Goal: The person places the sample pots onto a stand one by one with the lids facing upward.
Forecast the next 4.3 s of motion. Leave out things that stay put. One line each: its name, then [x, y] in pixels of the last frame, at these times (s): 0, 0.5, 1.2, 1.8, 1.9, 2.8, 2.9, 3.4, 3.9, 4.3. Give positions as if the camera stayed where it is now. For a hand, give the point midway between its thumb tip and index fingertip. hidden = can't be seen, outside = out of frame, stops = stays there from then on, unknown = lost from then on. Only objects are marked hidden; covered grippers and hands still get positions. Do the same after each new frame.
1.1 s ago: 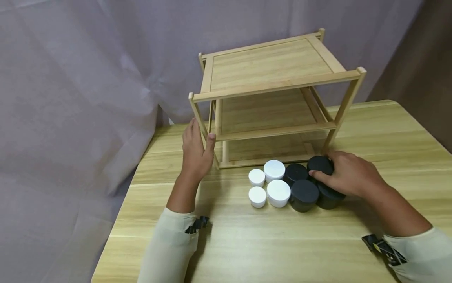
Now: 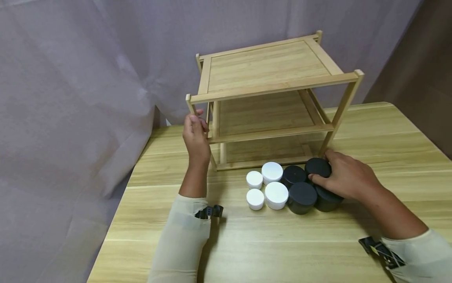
large black sample pot: [316, 169] [317, 168] [318, 165] [322, 161] [325, 160] [333, 148] [334, 149] [340, 142] [353, 129] [354, 116]
left hand: [208, 116] [206, 120] [208, 126] stops
right hand: [324, 170] [324, 168] [326, 163] [333, 161] [334, 158] [347, 151] [349, 151] [362, 142] [376, 130] [380, 117]

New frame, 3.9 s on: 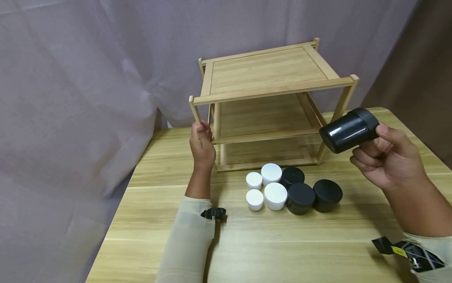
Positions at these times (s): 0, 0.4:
large black sample pot: [349, 130] [349, 118]
right hand: [371, 131] [374, 119]

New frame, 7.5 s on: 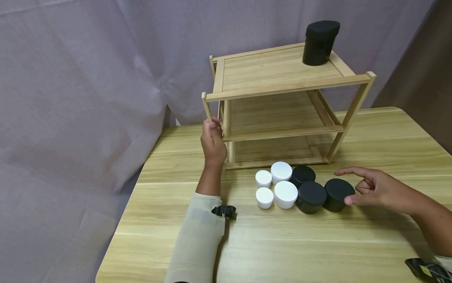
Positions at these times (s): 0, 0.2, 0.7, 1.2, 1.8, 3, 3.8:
large black sample pot: [338, 195] [338, 195] [338, 195] [338, 195] [338, 195] [354, 179] [364, 171]
right hand: [346, 185] [346, 185] [351, 189] [349, 190] [348, 190] [364, 174] [378, 164]

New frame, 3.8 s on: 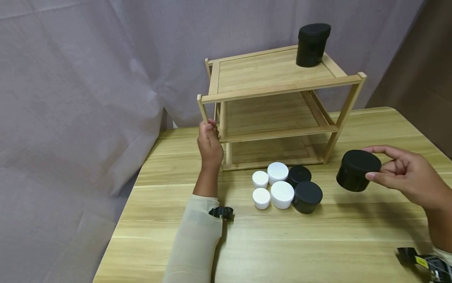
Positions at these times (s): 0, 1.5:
large black sample pot: [358, 170] [354, 134]
right hand: [371, 163] [370, 125]

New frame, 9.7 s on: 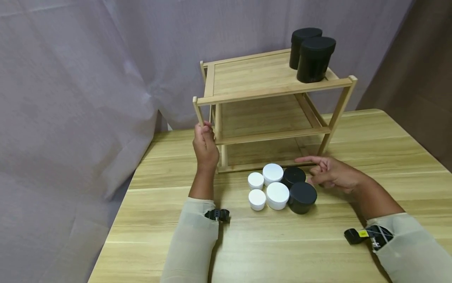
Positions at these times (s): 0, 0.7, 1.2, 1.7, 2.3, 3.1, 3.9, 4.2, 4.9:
small black sample pot: [294, 177] [294, 177] [294, 177] [293, 177] [290, 178] [291, 178] [295, 178] [298, 175] [304, 170]
right hand: [309, 171] [304, 173] [303, 175] [302, 175] [302, 176] [300, 178] [301, 178] [306, 175] [311, 168]

